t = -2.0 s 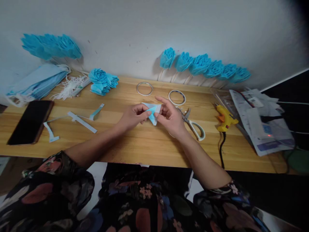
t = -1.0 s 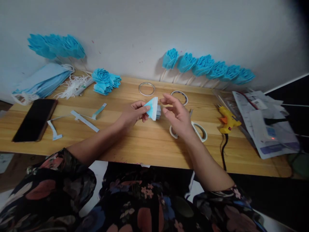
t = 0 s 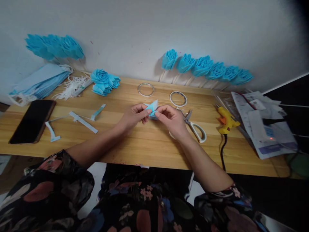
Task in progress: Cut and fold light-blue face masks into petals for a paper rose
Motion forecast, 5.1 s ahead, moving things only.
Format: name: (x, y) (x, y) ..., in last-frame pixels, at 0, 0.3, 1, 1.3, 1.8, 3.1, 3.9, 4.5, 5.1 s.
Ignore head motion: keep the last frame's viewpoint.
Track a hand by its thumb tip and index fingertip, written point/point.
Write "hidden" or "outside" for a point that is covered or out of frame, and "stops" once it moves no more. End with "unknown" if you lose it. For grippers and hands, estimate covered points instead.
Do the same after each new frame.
folded light-blue mask piece: (153, 108) (153, 109) (153, 110) (154, 113) stops
left hand: (154, 111)/(148, 115) (154, 111)/(148, 115) (156, 115)/(150, 117) (156, 118)/(150, 119) (156, 118)/(150, 120) (155, 116)/(150, 119) stops
right hand: (154, 113)/(156, 114) (154, 113)/(156, 104) (154, 114)/(152, 108) (153, 114)/(152, 112) (157, 115)/(152, 116) (159, 115)/(148, 112) (163, 106)/(154, 107) (155, 113)/(158, 118) (156, 113)/(158, 119)

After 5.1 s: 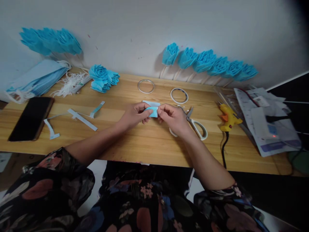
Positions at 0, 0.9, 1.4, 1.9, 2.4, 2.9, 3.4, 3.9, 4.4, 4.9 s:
small white tape strip: hidden hidden hidden hidden hidden (169, 113) (157, 112) (156, 111) stops
right hand: (156, 110)/(158, 116) (159, 109)/(159, 114) (196, 110)/(193, 112) (187, 110)/(185, 111) (191, 110)/(187, 111) (173, 116)/(169, 116) (160, 115)/(155, 114) (159, 117)/(153, 116) (158, 116)/(154, 117) (156, 118)/(150, 116)

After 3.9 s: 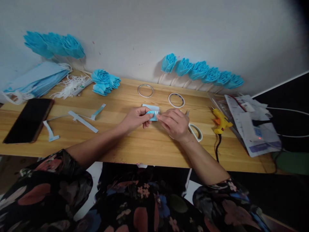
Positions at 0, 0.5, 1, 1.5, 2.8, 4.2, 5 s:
right hand: (159, 120)/(154, 119) (158, 119)/(154, 119) (156, 120)/(151, 118) (157, 117)/(153, 110) (186, 99)/(182, 94) (191, 101)/(187, 102) (159, 117)/(156, 118)

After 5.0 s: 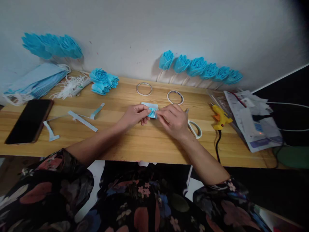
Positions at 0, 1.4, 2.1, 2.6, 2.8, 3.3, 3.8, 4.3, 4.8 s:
left hand: (152, 111)/(149, 115) (154, 114)/(150, 118) (153, 115)/(149, 116) (153, 111)/(149, 115) (156, 116)/(149, 118) (156, 122)/(148, 124) (155, 120)/(147, 121) stops
right hand: (158, 114)/(155, 115) (153, 117)/(152, 104) (158, 112)/(155, 102) (156, 115)/(152, 103) (157, 113)/(154, 102) (185, 95)/(182, 88) (186, 108)/(181, 108) (182, 110)/(179, 110) (181, 109)/(179, 111)

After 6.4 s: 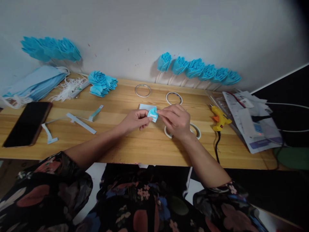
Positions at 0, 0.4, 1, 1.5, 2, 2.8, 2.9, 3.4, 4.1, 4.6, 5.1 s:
folded light-blue mask piece: (153, 114) (153, 114) (152, 114) (153, 112) (154, 114) (152, 114) (152, 114) (153, 118) (156, 119) (155, 113) (153, 116)
right hand: (160, 115)/(155, 114) (159, 115)/(154, 114) (159, 116)/(152, 113) (158, 113)/(154, 103) (154, 119)/(150, 106) (155, 116)/(152, 107) (156, 115)/(152, 107) (153, 117)/(150, 110) (155, 114)/(152, 108) (153, 117)/(152, 104) (153, 117)/(149, 108)

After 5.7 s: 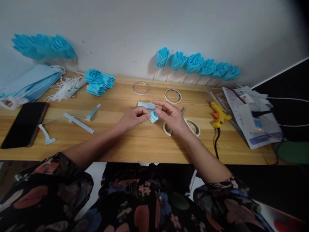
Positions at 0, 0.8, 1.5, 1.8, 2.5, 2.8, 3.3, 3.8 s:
right hand: (154, 111)/(150, 104) (154, 111)/(151, 101) (151, 116)/(149, 102) (154, 112)/(152, 101) (153, 113)/(149, 104) (154, 112)/(150, 104) (154, 111)/(150, 104) (151, 116)/(148, 105)

